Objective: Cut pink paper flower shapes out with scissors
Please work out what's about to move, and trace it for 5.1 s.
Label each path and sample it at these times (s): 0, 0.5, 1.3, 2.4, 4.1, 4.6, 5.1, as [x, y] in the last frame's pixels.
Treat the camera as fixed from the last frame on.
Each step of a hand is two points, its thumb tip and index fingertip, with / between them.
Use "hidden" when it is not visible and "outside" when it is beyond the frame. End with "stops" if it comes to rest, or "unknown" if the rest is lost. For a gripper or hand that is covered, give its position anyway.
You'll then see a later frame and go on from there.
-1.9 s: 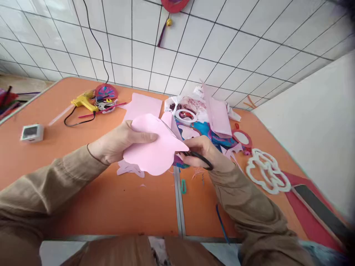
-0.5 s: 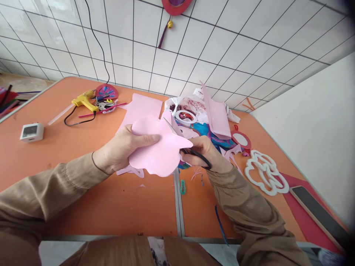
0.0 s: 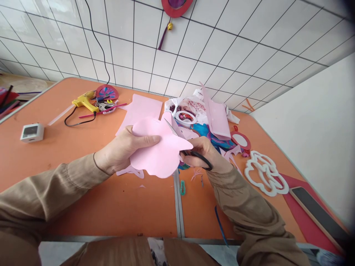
left hand: [167, 137]/[164, 135] [166, 139]/[163, 137] [168, 138]/[165, 140] [165, 139]/[163, 136] [164, 139]/[161, 140] stops
right hand: [179, 160]/[186, 160] [180, 163]/[183, 161] [178, 160]/[183, 159] [174, 158]/[180, 158] [167, 160]/[178, 159] [169, 156]/[178, 159] [166, 160]/[173, 159]

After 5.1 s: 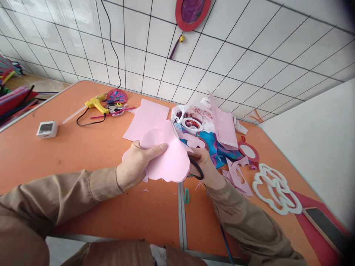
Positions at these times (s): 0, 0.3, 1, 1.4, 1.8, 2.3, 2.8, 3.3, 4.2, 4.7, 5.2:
pink paper flower cutout: [165, 154] [165, 153] [165, 154] [165, 154] [165, 154] [165, 154] [165, 153] [163, 148] [165, 147] [168, 166] [164, 158]
black-handled scissors: [189, 157] [189, 156] [190, 157] [190, 159] [190, 159] [190, 159] [190, 160] [188, 155] [154, 195] [152, 189] [149, 187]
left hand: [173, 143]/[166, 145] [172, 142]/[166, 145] [173, 143]/[167, 145] [172, 144]/[167, 146] [172, 144]/[167, 146] [172, 144]/[167, 147] [173, 144]/[167, 147] [170, 139]/[167, 139] [174, 140]/[170, 133] [181, 161]/[176, 152] [176, 156]/[171, 145]
right hand: [173, 166]/[180, 164] [176, 164]/[178, 164] [173, 170]/[177, 164] [171, 169]/[175, 166] [170, 168]/[176, 166] [171, 168]/[178, 168] [170, 168]/[181, 170] [172, 162]/[176, 160] [166, 196]/[159, 190] [162, 190]/[156, 187] [159, 187]/[156, 186]

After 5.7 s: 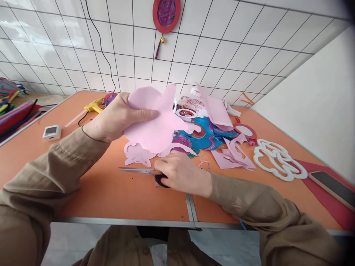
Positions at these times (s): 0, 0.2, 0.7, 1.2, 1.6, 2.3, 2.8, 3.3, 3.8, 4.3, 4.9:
pink paper flower cutout: [153, 120] [152, 120] [156, 126] [156, 134] [158, 146] [158, 146] [157, 144] [156, 143] [156, 149] [153, 139] [144, 119]
left hand: [161, 112]/[158, 108] [161, 113]/[157, 108] [163, 119]/[160, 114] [167, 130]/[164, 125] [172, 142]/[167, 140] [168, 144]/[166, 140] [168, 141]/[166, 139] [166, 140]/[163, 139] [167, 146]/[164, 146] [163, 136]/[161, 136] [153, 112]/[151, 110]
right hand: [157, 172]/[161, 171] [159, 176]/[159, 172] [159, 181]/[161, 175] [170, 171]/[185, 178] [168, 141]/[171, 137] [170, 134]/[176, 143] [171, 135]/[177, 141] [170, 137]/[175, 141] [171, 138]/[176, 143] [180, 123]/[176, 129] [161, 184]/[148, 172]

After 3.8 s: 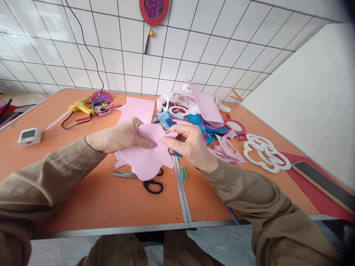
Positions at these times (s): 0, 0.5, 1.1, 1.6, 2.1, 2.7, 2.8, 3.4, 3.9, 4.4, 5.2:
pink paper flower cutout: [147, 151] [143, 141] [132, 120] [115, 95] [146, 125] [150, 134] [150, 134] [150, 136] [149, 136] [148, 135] [150, 133]
black-handled scissors: [143, 180] [143, 180] [142, 175] [146, 150] [174, 101] [172, 103] [172, 102] [171, 104] stops
left hand: [158, 147]/[155, 147] [153, 137]/[151, 136] [141, 111]/[139, 109] [116, 80]/[122, 85] [152, 116]/[150, 118] [157, 123]/[156, 127] [156, 123]/[157, 127] [158, 125]/[158, 130] [157, 125]/[158, 129] [157, 125]/[158, 127] [162, 122]/[158, 131]
right hand: [161, 138]/[168, 144] [171, 123]/[167, 128] [154, 186]/[141, 175] [164, 159]/[145, 153] [186, 128]/[165, 129] [180, 132]/[164, 129] [181, 130]/[165, 128] [176, 134]/[165, 128] stops

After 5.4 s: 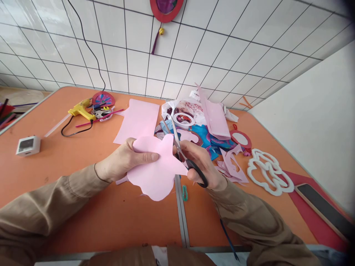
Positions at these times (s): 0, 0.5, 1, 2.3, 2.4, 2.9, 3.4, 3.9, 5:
left hand: [168, 157]/[163, 159] [167, 156]/[162, 161] [167, 157]/[161, 163] [163, 156]/[160, 158] [162, 156]/[160, 156] [158, 159]/[156, 160] [164, 159]/[163, 159] [165, 161]/[163, 160] [161, 159]/[159, 160]
right hand: [185, 176]/[172, 155] [183, 172]/[172, 155] [181, 171]/[172, 155] [180, 171]/[173, 156] [181, 171]/[175, 156] [185, 175]/[177, 159] [188, 176]/[178, 160] [186, 179]/[176, 160] [188, 182]/[181, 162]

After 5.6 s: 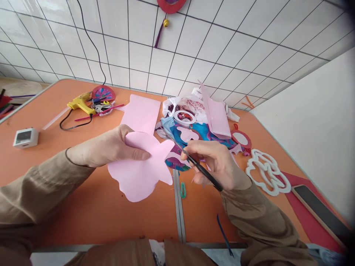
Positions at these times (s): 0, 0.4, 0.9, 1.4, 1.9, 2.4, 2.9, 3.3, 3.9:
pink paper flower cutout: [140, 165] [136, 165] [133, 162] [135, 159] [152, 166] [153, 173] [161, 186] [159, 185] [159, 184]
black-handled scissors: [190, 157] [189, 160] [194, 145] [159, 186] [157, 193] [174, 206] stops
left hand: [154, 158]/[156, 158] [150, 157]/[148, 163] [144, 154]/[146, 156] [148, 147]/[150, 141] [167, 159]/[163, 148] [171, 170]/[167, 160] [176, 183]/[168, 173] [175, 181]/[165, 174] [177, 184]/[168, 178]
right hand: [184, 180]/[183, 163] [187, 186]/[183, 164] [184, 158]/[182, 144] [163, 185]/[158, 181] [161, 196]/[161, 193] [198, 146]/[184, 145] [179, 174]/[185, 173] [178, 177]/[180, 173] [173, 175]/[182, 176]

